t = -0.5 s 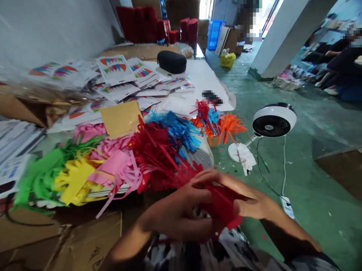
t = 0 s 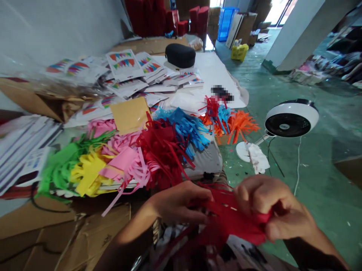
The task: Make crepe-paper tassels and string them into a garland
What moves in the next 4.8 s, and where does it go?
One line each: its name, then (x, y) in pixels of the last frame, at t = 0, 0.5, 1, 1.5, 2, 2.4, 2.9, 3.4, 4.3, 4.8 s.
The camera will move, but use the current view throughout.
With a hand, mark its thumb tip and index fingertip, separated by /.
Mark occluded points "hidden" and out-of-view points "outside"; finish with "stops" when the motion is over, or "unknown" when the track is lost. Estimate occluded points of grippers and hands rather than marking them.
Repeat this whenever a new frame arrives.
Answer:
red fringed crepe-paper sheet: (233, 217) (230, 218) (228, 193) (204, 165) (213, 161) (208, 164) (209, 162) (209, 162) (209, 160) (214, 160)
left hand: (212, 229)/(212, 216) (185, 169)/(194, 165) (202, 193)/(220, 190) (179, 148)/(177, 140) (210, 182)/(216, 170) (205, 181)/(210, 176) (200, 165)/(200, 168) (199, 161)/(195, 163) (200, 160)/(200, 155) (206, 168)/(215, 164)
right hand: (268, 241)/(271, 225) (244, 208)/(248, 208) (229, 175)/(238, 172) (212, 155)/(210, 145) (229, 154)/(223, 134) (219, 184)/(212, 169) (220, 162)/(219, 165) (218, 158)/(223, 161) (217, 154)/(221, 159) (245, 157)/(237, 149)

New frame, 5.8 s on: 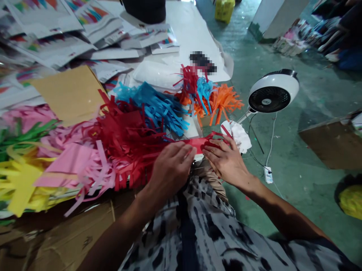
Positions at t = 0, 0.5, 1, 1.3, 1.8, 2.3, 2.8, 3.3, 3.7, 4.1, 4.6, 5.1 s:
red fringed crepe-paper sheet: (196, 145) (194, 144) (190, 146) (189, 147) (191, 146) (198, 146) (185, 148) (193, 144) (190, 144) (190, 143) (186, 143) (193, 142)
left hand: (186, 158)/(193, 151) (190, 156)/(194, 148) (180, 155)/(182, 153) (176, 148)/(174, 151) (182, 150)/(186, 144) (187, 159)/(196, 151) (166, 151)/(172, 151) (186, 150)/(189, 148) (180, 144)/(176, 147) (182, 143)/(179, 140) (168, 146)/(173, 145) (187, 144)/(188, 145)
right hand: (208, 157)/(201, 153) (203, 152)/(199, 151) (204, 148)/(203, 148) (202, 144)/(206, 146) (199, 145)/(197, 143) (214, 155)/(208, 153) (203, 149)/(199, 149) (200, 149)/(200, 146) (202, 143)/(205, 145) (200, 143)/(201, 142) (210, 149)/(204, 146) (201, 144)/(200, 144)

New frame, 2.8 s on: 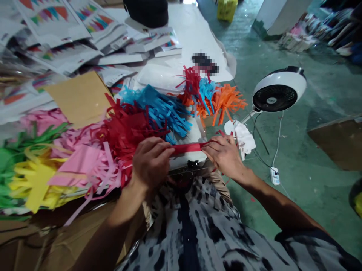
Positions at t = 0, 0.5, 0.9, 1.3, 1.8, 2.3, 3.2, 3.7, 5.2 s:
red fringed crepe-paper sheet: (188, 148) (196, 144) (193, 144) (192, 144) (189, 144) (195, 143) (199, 144) (200, 154) (203, 165)
left hand: (169, 152)/(175, 152) (189, 150)/(192, 148) (183, 144)/(179, 147) (185, 143)/(182, 141) (171, 146)/(176, 146) (189, 144)/(191, 146) (187, 151)/(195, 147) (199, 167)/(199, 151) (198, 175)/(205, 168)
right hand: (205, 150)/(202, 150) (203, 150)/(203, 146) (204, 143)/(208, 145) (202, 144)/(204, 142) (213, 150)/(206, 146) (203, 145)/(202, 145) (209, 145)/(206, 145) (209, 160)/(201, 155) (210, 169)/(205, 165)

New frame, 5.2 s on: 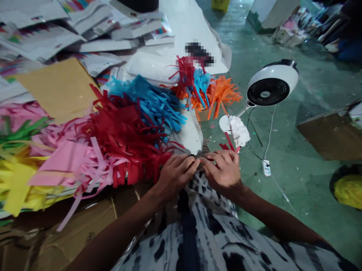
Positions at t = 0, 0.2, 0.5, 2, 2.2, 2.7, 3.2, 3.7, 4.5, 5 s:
red fringed crepe-paper sheet: (199, 159) (198, 160) (198, 158) (156, 169) (153, 169) (156, 156) (155, 164) (146, 176) (145, 178) (141, 174)
left hand: (194, 169)/(201, 162) (194, 168)/(199, 164) (194, 169)/(200, 161) (166, 149)/(166, 153) (167, 147)/(167, 151) (155, 144)/(154, 143) (152, 153)/(155, 157) (141, 169)/(145, 168) (141, 165)/(146, 167) (137, 161)/(143, 166)
right hand: (206, 163)/(201, 159) (203, 162)/(199, 162) (203, 163)/(199, 160) (172, 144)/(164, 136) (158, 137)/(163, 145) (152, 68)/(153, 69) (156, 79)/(157, 78) (141, 76)/(143, 80) (143, 128)/(147, 131) (141, 120)/(146, 125)

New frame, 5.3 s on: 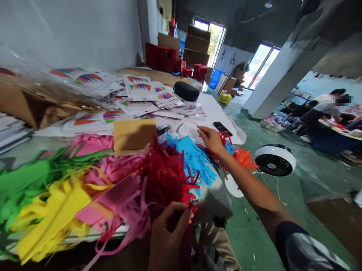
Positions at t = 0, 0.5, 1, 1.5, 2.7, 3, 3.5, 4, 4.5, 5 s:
red fringed crepe-paper sheet: (189, 226) (191, 224) (193, 237) (195, 235) (188, 238) (188, 244) (195, 251) (201, 255) (203, 246) (202, 241)
left hand: (191, 210)/(189, 217) (191, 208)/(189, 215) (196, 222)/(193, 228) (198, 224)/(195, 229) (200, 233)/(200, 236) (202, 237)/(205, 239) (211, 244)/(215, 245) (219, 247)/(222, 248) (224, 237)/(221, 239) (223, 237)/(224, 234)
right hand: (201, 132)/(198, 129) (200, 137)/(200, 137) (198, 135)/(199, 134) (198, 138)/(201, 134) (207, 235)/(205, 229) (210, 242)/(208, 237) (219, 248)/(219, 245) (226, 249)/(226, 250) (227, 237)/(228, 238) (230, 238)/(225, 238)

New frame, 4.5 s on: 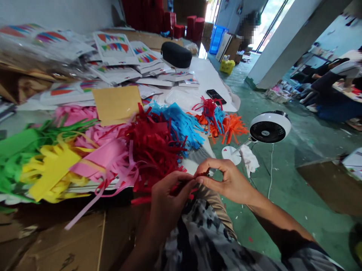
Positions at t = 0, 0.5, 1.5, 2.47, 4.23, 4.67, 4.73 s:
red fringed crepe-paper sheet: (182, 190) (181, 186) (191, 169) (200, 108) stops
left hand: (196, 180)/(194, 182) (196, 180)/(198, 179) (189, 174)/(189, 181) (101, 159)/(94, 150) (76, 204)/(77, 195) (74, 193)/(79, 185) (76, 191)/(80, 182)
right hand: (197, 179)/(198, 180) (198, 178)/(196, 180) (205, 141)/(199, 147) (175, 143)/(176, 145) unknown

